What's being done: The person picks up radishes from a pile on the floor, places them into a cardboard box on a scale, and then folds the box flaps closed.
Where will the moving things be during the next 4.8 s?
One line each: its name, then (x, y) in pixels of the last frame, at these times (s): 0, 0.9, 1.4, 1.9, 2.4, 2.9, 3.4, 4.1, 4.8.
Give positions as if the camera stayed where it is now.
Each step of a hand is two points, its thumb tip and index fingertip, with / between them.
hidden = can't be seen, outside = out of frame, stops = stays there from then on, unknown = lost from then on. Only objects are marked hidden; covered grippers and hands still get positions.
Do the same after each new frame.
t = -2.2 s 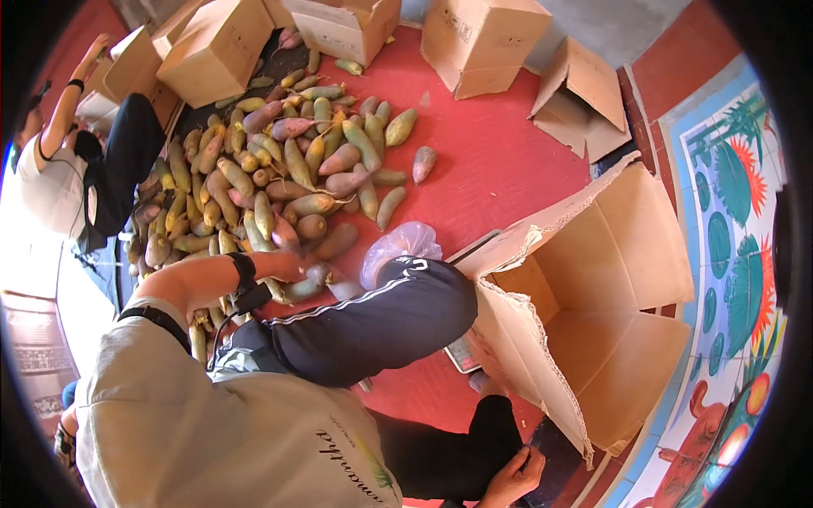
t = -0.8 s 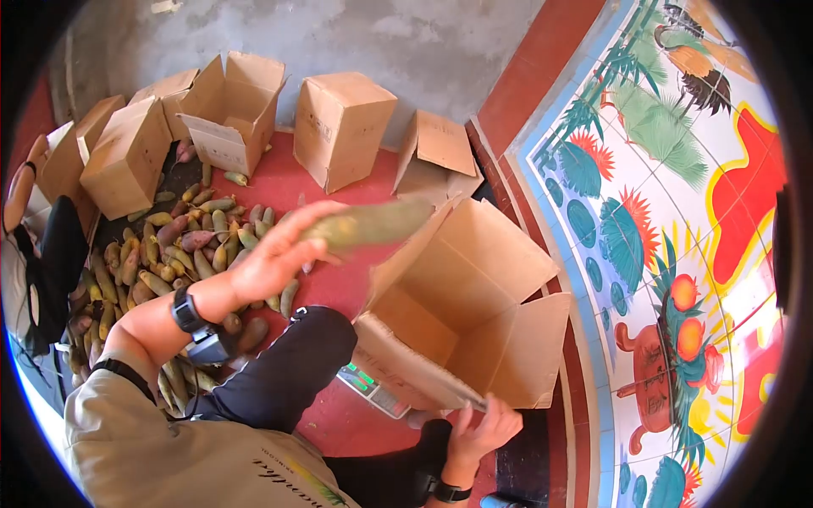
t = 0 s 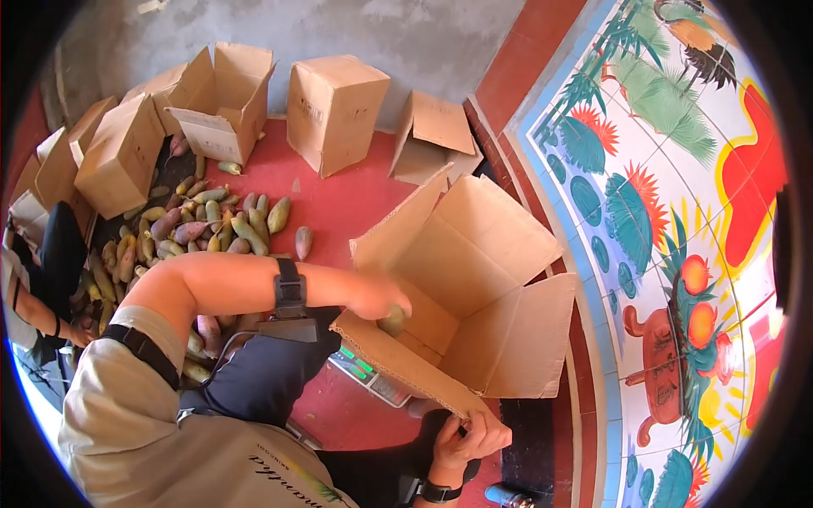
green radish with pale end: (391, 317) hidden hidden (393, 337) (393, 337) hidden hidden hidden hidden
purple radish: (210, 333) (210, 333) (210, 333) (230, 346) (234, 320) (341, 228) (405, 325) hidden hidden
left hand: (388, 314)/(408, 313) (238, 271)/(238, 272) (205, 327)/(210, 312) (211, 362)/(207, 346) (224, 326)/(219, 323) (326, 262)/(323, 204) (402, 330)/(400, 302) (390, 321)/(393, 321) (218, 281)/(221, 278)
right hand: (461, 408)/(473, 409) (475, 404)/(491, 401) (476, 406)/(497, 403) (472, 401)/(494, 398) (471, 401)/(488, 397) (467, 401)/(484, 399) (464, 402)/(484, 402) (463, 398)/(479, 395) (475, 397)/(488, 396)

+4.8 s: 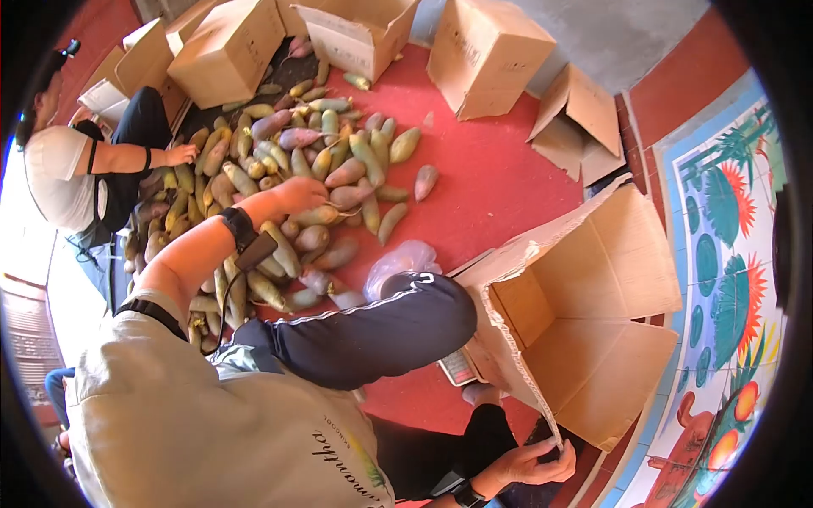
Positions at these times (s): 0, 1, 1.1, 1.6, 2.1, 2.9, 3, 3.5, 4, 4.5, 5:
large open cardboard box: (565, 317) (563, 305) (565, 303) (573, 321) (577, 327) (574, 324) (575, 325) (571, 311) (568, 307) (579, 315) (587, 327)
thick green radish: hidden (278, 257) (278, 257) (290, 249) (509, 186) hidden hidden hidden hidden hidden hidden
long green radish: hidden hidden hidden hidden hidden hidden hidden hidden (263, 288) (326, 209) (554, 233)
left hand: (325, 207)/(329, 203) (257, 244)/(269, 220) (254, 252)/(263, 227) (289, 254)/(275, 233) (456, 216)/(436, 170) (548, 302)/(553, 287) (516, 247)/(524, 241) (266, 235)/(268, 226) (246, 277)/(245, 263) (290, 197)/(273, 180) (510, 192)/(486, 172)

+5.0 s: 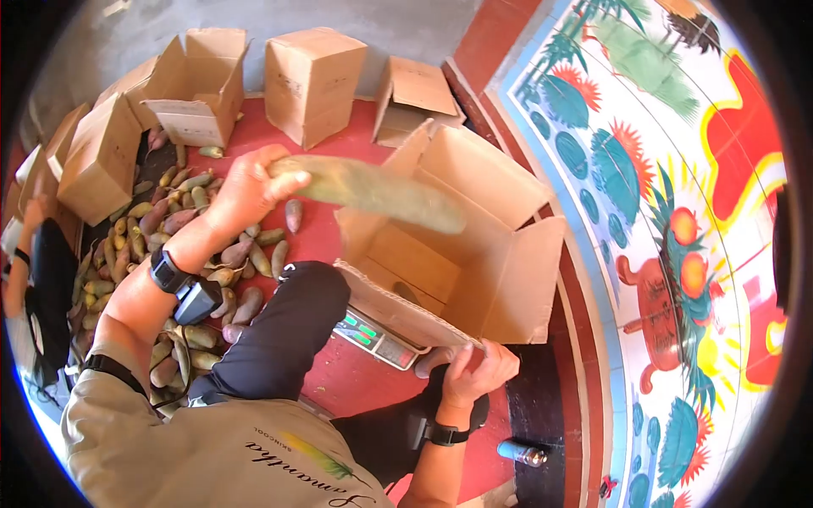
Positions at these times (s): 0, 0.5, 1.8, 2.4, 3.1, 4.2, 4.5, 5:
large open cardboard box: (447, 248) (455, 249) (444, 238) (428, 249) (425, 243) (425, 231) (426, 230) (437, 237)
long green radish: (371, 192) (398, 263) (424, 249) (385, 263) stops
left hand: (306, 177)/(293, 174) (394, 249)/(377, 221) (396, 253)/(412, 236) (216, 275)/(217, 277) (226, 278)/(225, 268) (235, 278)/(236, 274) (233, 291)/(231, 290) (212, 265)/(214, 278)
right hand: (471, 344)/(486, 340) (466, 348)/(481, 348) (475, 339)/(488, 338) (479, 339)/(493, 337) (487, 338)/(503, 334) (474, 325)/(495, 327) (475, 324)/(494, 326) (478, 335)/(496, 330)

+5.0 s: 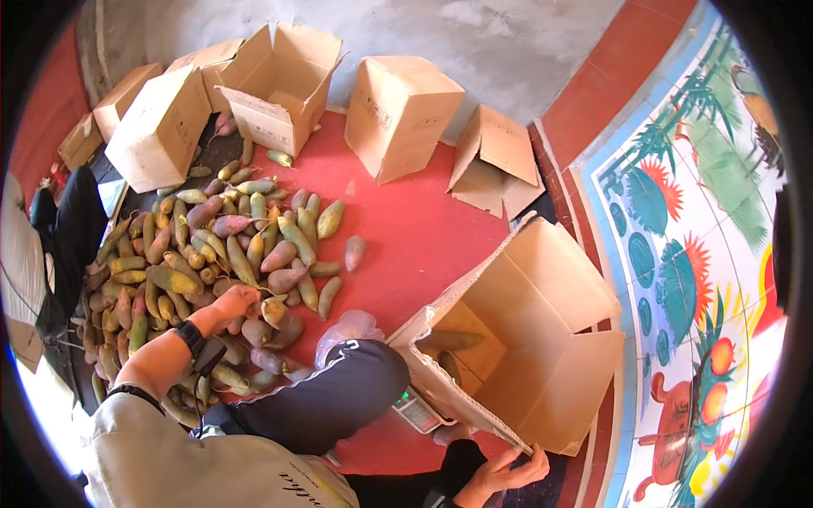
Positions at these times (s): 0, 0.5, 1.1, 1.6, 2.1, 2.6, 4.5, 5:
large open cardboard box: (511, 343) (524, 357) (529, 358) (521, 354) (509, 350) (501, 343) (555, 414) (549, 404)
short yellow-green radish: (273, 311) (462, 330) (550, 438) (469, 411) hidden hidden hidden hidden
tapered olive-green radish: (240, 260) (240, 260) (240, 260) (240, 260) (240, 260) (240, 261) (513, 329) (480, 349)
left hand: (260, 295)/(260, 308) (372, 213)/(367, 252) (575, 357)/(557, 381) (486, 366)/(469, 364) (349, 294)/(352, 290) (244, 287)/(243, 281) (558, 254)/(549, 275) (495, 347)/(494, 339)

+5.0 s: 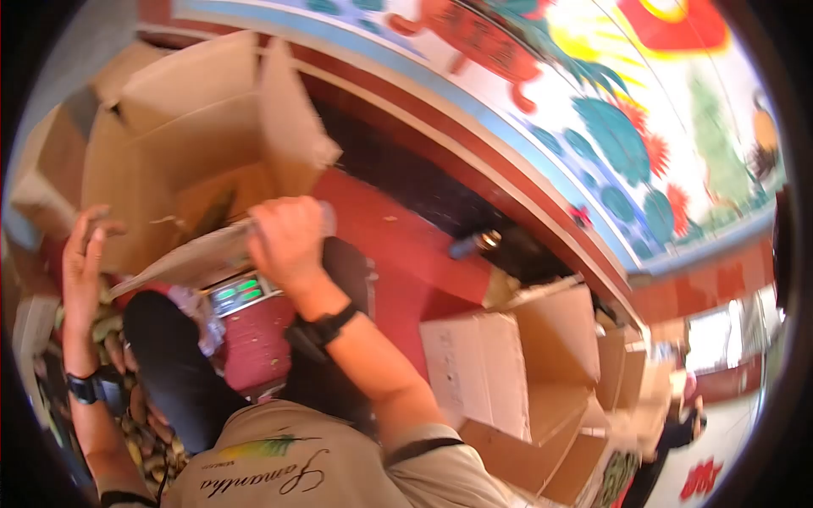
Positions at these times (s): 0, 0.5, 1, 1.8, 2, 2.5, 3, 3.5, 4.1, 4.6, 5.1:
large open cardboard box: (203, 171) (165, 179) (168, 184) (175, 187) (174, 188) (174, 185) (164, 184) (164, 181) (160, 187) stops
tapered olive-green radish: (160, 218) (173, 250) (173, 250) (173, 250) (173, 250) (173, 250) (173, 250) hidden hidden hidden hidden
plump pinkish-purple radish: (166, 402) (166, 402) (166, 402) (168, 399) (169, 398) (170, 396) (56, 308) (140, 199) (145, 237) stops
left hand: (98, 229)/(109, 218) (91, 331)/(94, 325) (183, 390)/(180, 390) (182, 401)/(176, 389) (183, 400)/(179, 391) (169, 400)/(156, 394) (50, 337)/(36, 330) (118, 237)/(92, 199) (75, 303)/(70, 293) (161, 412)/(156, 411) (163, 425)/(166, 430)
right hand: (258, 231)/(258, 209) (258, 227)/(257, 211) (266, 222)/(266, 205) (268, 219)/(276, 200) (265, 217)/(275, 197) (268, 212)/(276, 193) (257, 218)/(261, 200) (257, 222)/(260, 205) (251, 219)/(256, 202) stops

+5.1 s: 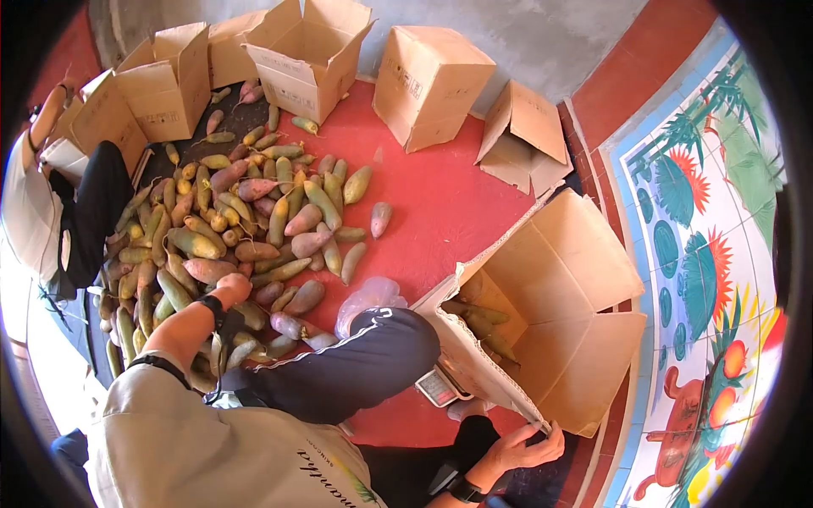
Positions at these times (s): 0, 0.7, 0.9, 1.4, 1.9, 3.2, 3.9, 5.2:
large open cardboard box: (531, 317) (546, 325) (543, 326) (549, 326) (532, 320) (541, 312) (551, 325) (530, 320)
dark reddish radish: (250, 314) (447, 137) (527, 245) (508, 262) (491, 277) stops
purple radish with yellow top: hidden hidden hidden hidden hidden (320, 259) (513, 349) hidden
left hand: (248, 290)/(242, 291) (394, 137)/(398, 179) (521, 228)/(523, 260) (532, 343)/(525, 344) (355, 254)/(350, 259) (326, 277)/(321, 248) (505, 357)/(531, 321) (233, 330)/(230, 321)

